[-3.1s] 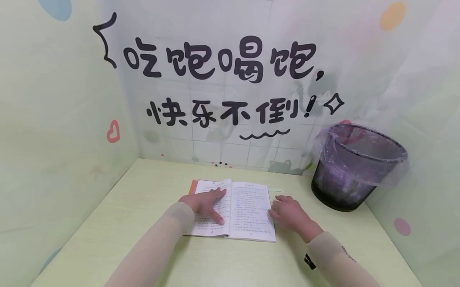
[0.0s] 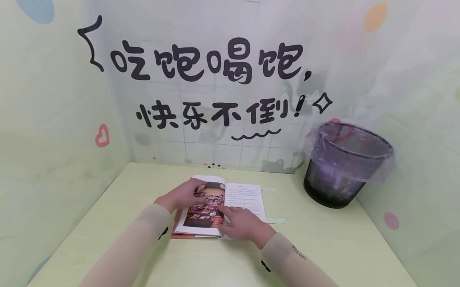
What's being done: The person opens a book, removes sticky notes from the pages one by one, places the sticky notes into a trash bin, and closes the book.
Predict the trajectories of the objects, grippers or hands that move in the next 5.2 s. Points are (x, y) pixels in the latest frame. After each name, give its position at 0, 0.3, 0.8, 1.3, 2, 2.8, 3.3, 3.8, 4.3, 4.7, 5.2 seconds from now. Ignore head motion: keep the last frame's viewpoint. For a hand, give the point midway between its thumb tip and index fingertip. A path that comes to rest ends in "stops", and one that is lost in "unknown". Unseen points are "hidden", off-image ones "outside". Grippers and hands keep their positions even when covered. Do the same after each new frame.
left hand: (201, 192) (211, 205) (214, 208) (214, 208) (215, 208) (205, 206) (187, 199) (182, 180) (211, 203) (212, 209) (211, 209)
right hand: (212, 216) (212, 216) (215, 218) (257, 209) (257, 196) (233, 204) (218, 216) (213, 219) (213, 220) (219, 218) (230, 212)

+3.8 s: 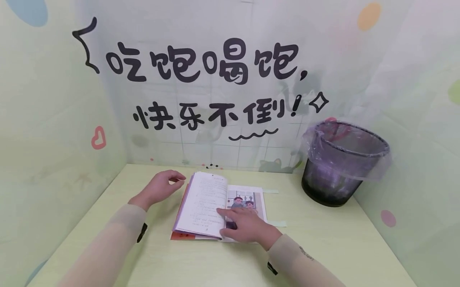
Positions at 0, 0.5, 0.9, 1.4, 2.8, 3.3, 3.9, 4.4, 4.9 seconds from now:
left hand: (179, 181) (209, 203) (210, 210) (209, 210) (213, 205) unknown
right hand: (211, 220) (211, 221) (217, 219) (228, 212) (257, 209) (257, 195) (250, 189) (217, 215) (213, 220)

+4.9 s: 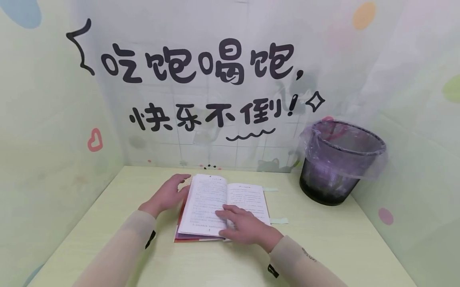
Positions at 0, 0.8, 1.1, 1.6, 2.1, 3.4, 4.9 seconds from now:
left hand: (185, 181) (205, 206) (206, 205) unknown
right hand: (211, 221) (234, 206) (256, 209) (256, 201) (253, 202) (250, 191) (213, 218)

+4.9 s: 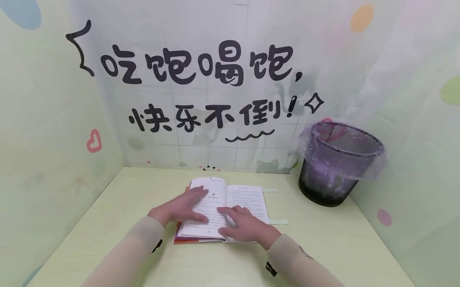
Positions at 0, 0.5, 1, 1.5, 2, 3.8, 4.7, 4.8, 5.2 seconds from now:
left hand: (202, 201) (201, 211) (200, 210) unknown
right hand: (212, 219) (219, 216) (254, 201) (257, 212) (259, 209) (212, 218) (212, 221) (212, 221) (216, 220)

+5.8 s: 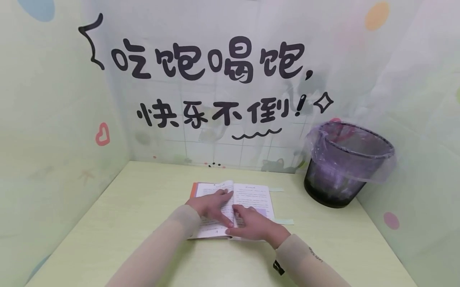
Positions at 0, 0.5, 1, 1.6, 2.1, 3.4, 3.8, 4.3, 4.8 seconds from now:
purple square sticky note: (261, 213) (257, 216) (254, 218) (254, 218) (255, 217) (255, 214) (263, 204) (307, 156) (353, 132)
right hand: (223, 218) (233, 212) (252, 218) (253, 221) (254, 217) (255, 209) (265, 198) (307, 155) (356, 133)

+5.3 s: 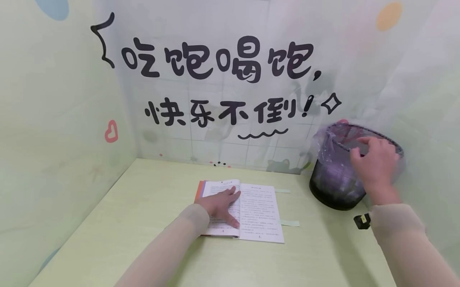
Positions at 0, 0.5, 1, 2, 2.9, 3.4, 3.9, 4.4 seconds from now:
pale green sticky tab: (290, 223) (290, 223) (286, 223) (283, 222) (283, 218) (316, 158) hidden hidden
right hand: (352, 143) (297, 180) (278, 223) (277, 222) (278, 220) (312, 161) (357, 137) (342, 145)

